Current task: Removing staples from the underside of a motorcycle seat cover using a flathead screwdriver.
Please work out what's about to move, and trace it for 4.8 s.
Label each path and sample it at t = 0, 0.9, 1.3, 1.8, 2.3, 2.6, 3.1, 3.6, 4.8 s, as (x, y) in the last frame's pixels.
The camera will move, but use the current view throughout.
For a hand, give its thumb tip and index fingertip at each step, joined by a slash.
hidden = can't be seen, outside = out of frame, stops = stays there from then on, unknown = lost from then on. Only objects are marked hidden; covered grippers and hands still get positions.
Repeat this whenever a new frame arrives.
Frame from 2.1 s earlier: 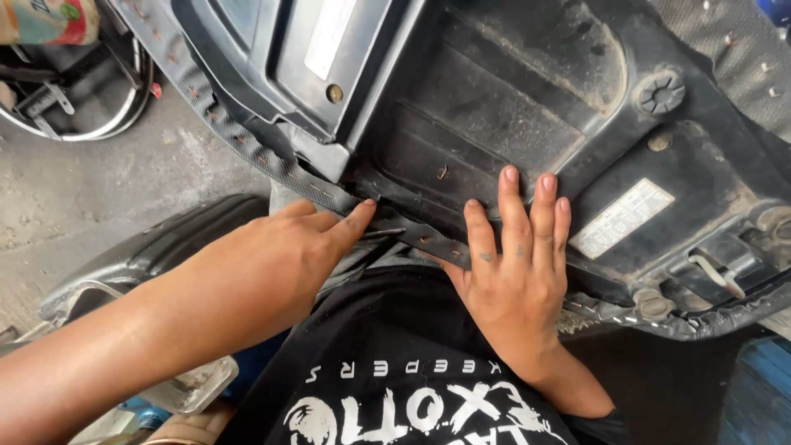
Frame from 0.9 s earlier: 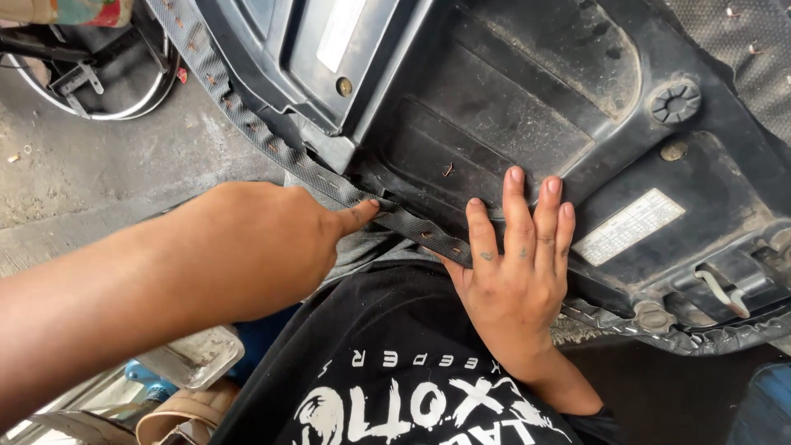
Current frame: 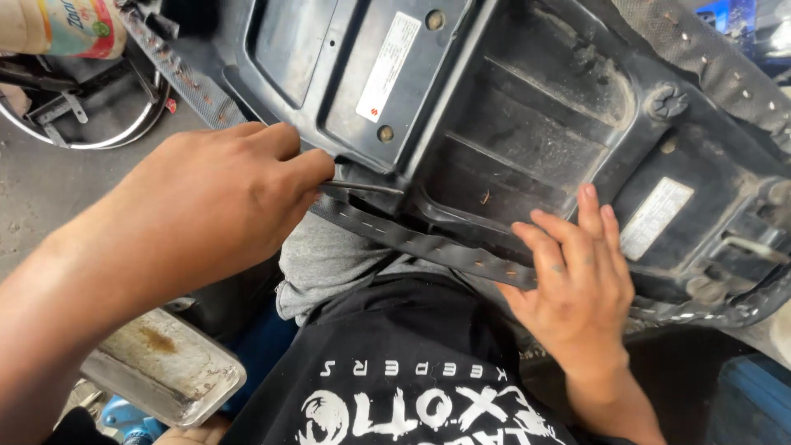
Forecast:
yellow-handled flathead screwdriver: (340, 184) outside outside (115, 100) (144, 211) hidden hidden hidden (138, 342)
left hand: (309, 188)/(286, 190) outside (99, 19)/(109, 3) (189, 229)/(299, 185) (260, 245)/(289, 239) (239, 271)/(298, 199) (262, 279)/(301, 239) (237, 287)/(295, 208) (265, 294)/(314, 219)
right hand: (477, 282)/(521, 227) (506, 263)/(530, 234) (387, 246)/(413, 154) (408, 258)/(409, 183) (428, 224)/(407, 178) (402, 237)/(412, 180) (414, 221)/(401, 185) (425, 237)/(406, 180) (433, 226)/(408, 176)

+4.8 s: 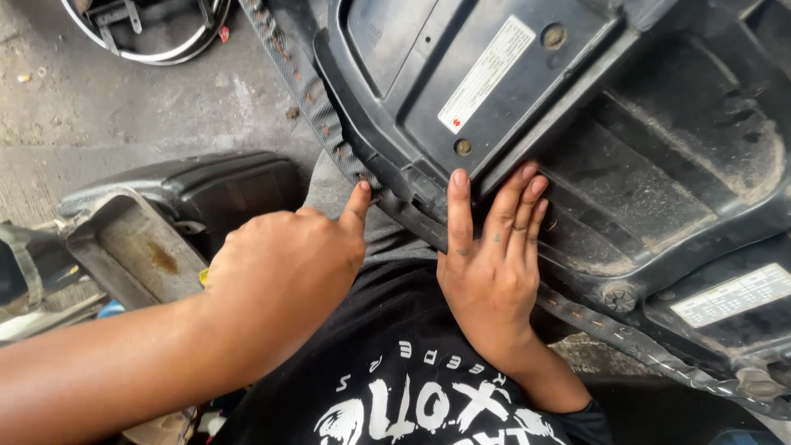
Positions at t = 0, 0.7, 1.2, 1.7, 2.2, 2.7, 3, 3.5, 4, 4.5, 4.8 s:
black motorcycle seat: (571, 105) (574, 109) (580, 107) (576, 111) (574, 108) (574, 105) (562, 106) (536, 98) (543, 108) (567, 112) (574, 104)
yellow-handled flathead screwdriver: (205, 277) hidden hidden hidden hidden (224, 260) (248, 231) (291, 181) (273, 142) (275, 131) (276, 134)
left hand: (308, 254)/(364, 189) (299, 242)/(355, 171) (288, 164)/(374, 168) (302, 230)/(375, 174) (296, 248)/(369, 191) (350, 226)/(371, 196) (331, 214)/(329, 167) (301, 170)/(279, 137) (258, 120)/(216, 76) (295, 135)/(259, 85) (295, 142)/(250, 78)
right hand: (477, 231)/(463, 177) (469, 237)/(464, 176) (477, 235)/(467, 175) (473, 228)/(464, 178) (475, 232)/(459, 176) (469, 224)/(456, 171) (417, 225)/(463, 181) (506, 282)/(543, 238) (485, 294)/(510, 267) (488, 269)/(507, 256) (524, 299)/(579, 220)

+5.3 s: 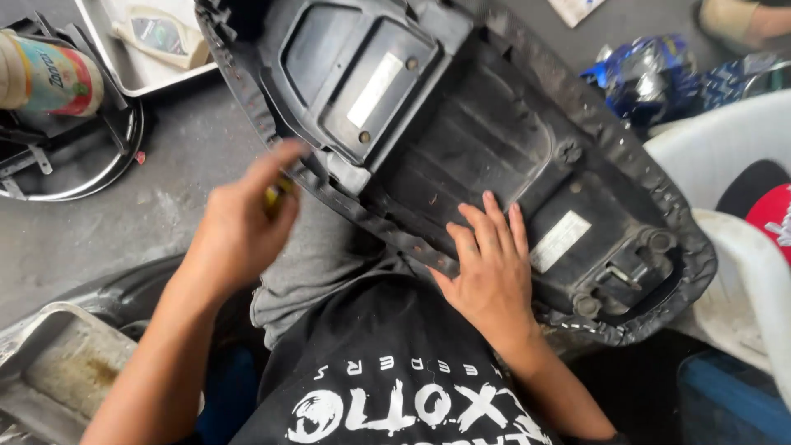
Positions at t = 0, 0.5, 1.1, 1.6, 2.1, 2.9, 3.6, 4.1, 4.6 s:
yellow-handled flathead screwdriver: (277, 189) (315, 230) (354, 271) (369, 258) (372, 259) (368, 263) (368, 267) (341, 277) (342, 254)
left hand: (290, 193)/(301, 147) (317, 274)/(359, 224) (340, 301)/(368, 240) (351, 296)/(351, 252) (372, 294)/(365, 255) (359, 293)/(360, 264) (361, 293)/(364, 269) (335, 299)/(342, 275) (337, 277)/(328, 255)
right hand: (426, 260)/(452, 225) (421, 253)/(449, 224) (421, 247)/(444, 226) (428, 247)/(445, 228) (436, 247)/(449, 226) (426, 253)/(447, 230) (423, 251)/(447, 231) (426, 257)/(449, 231) (431, 253)/(450, 230)

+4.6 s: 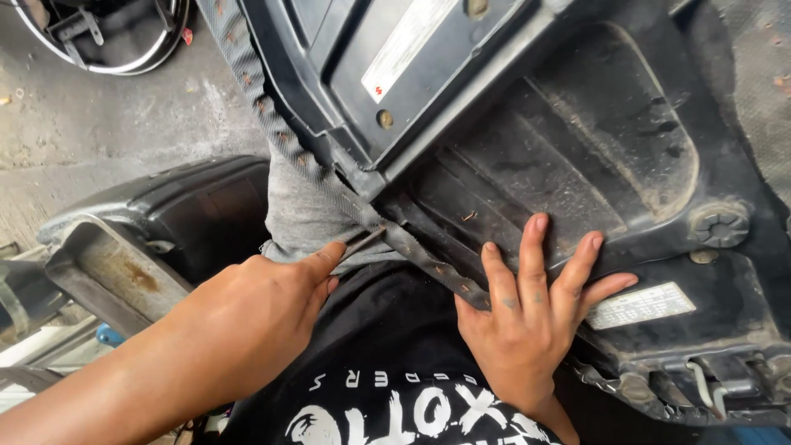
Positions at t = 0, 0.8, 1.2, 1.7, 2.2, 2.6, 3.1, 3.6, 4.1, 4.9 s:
black motorcycle seat: (501, 89) (504, 95) (508, 86) (514, 92) (513, 91) (520, 92) (543, 113) (521, 100) (515, 109) (514, 104)
yellow-handled flathead screwdriver: (347, 251) (363, 255) (361, 252) (327, 238) (344, 231) (342, 236) (283, 221) (302, 213) (300, 222) (310, 226)
left hand: (330, 286)/(333, 244) (351, 293)/(356, 247) (349, 285)/(350, 245) (304, 269)/(314, 230) (323, 268)/(330, 224) (323, 272)/(325, 226) (270, 249)/(282, 218) (279, 239)/(300, 203) (257, 241)/(261, 238) (278, 264)/(289, 211)
right hand: (447, 294)/(487, 253) (448, 288)/(493, 252) (444, 288)/(491, 252) (439, 295)/(491, 257) (456, 264)/(495, 253) (442, 288)/(494, 253) (492, 320)/(515, 276) (405, 215)/(426, 208) (374, 242)/(458, 182) (382, 236)/(466, 172)

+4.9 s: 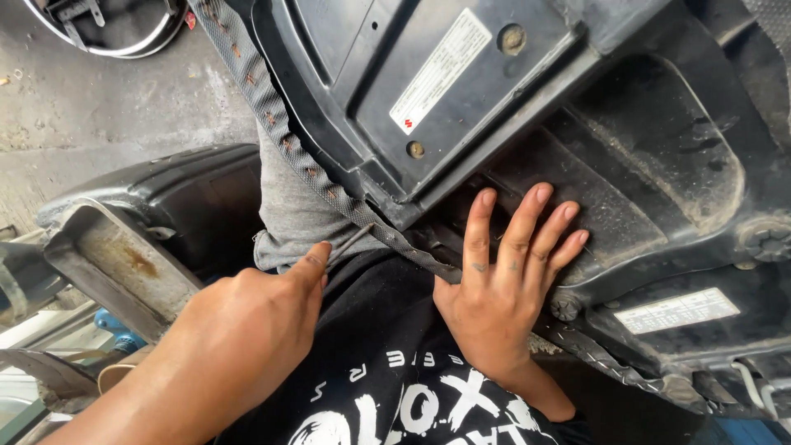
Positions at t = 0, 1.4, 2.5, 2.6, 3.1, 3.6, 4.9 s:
black motorcycle seat: (531, 124) (526, 134) (529, 127) (533, 126) (529, 133) (557, 140) (554, 147)
yellow-handled flathead screwdriver: (336, 251) (328, 256) (340, 245) (330, 247) (332, 250) (348, 271) (329, 227)
left hand: (311, 292)/(314, 237) (320, 277)/(327, 247) (331, 276)/(325, 234) (317, 279)/(310, 252) (297, 293)/(306, 274) (347, 285)/(362, 273) (256, 283)/(290, 265)
right hand: (410, 261)/(488, 192) (420, 269)/(493, 194) (445, 246)/(499, 196) (443, 242)/(500, 195) (431, 275)/(489, 206) (451, 259)/(512, 205) (447, 260)/(512, 207)

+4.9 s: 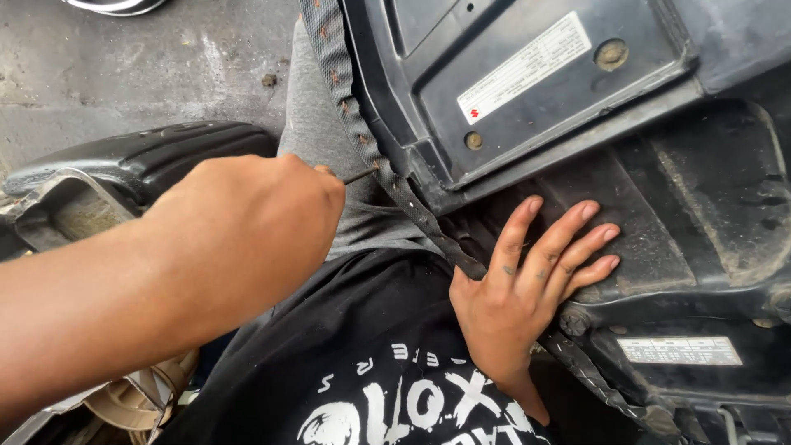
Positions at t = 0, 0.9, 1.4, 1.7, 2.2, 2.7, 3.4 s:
black motorcycle seat: (606, 138) (581, 140) (549, 167) (607, 177) (650, 177) (91, 167) (315, 207)
yellow-handled flathead screwdriver: (347, 182) (175, 211) outside outside (36, 276) (85, 287) (450, 350)
left hand: (263, 220)/(300, 210) (316, 175)/(320, 182) outside/(19, 198) unknown
right hand: (459, 238)/(537, 199) (455, 260)/(533, 200) (459, 287)/(493, 232) (459, 268)/(528, 226) (467, 268)/(556, 233) (278, 333)/(267, 278) (509, 338)/(517, 313)

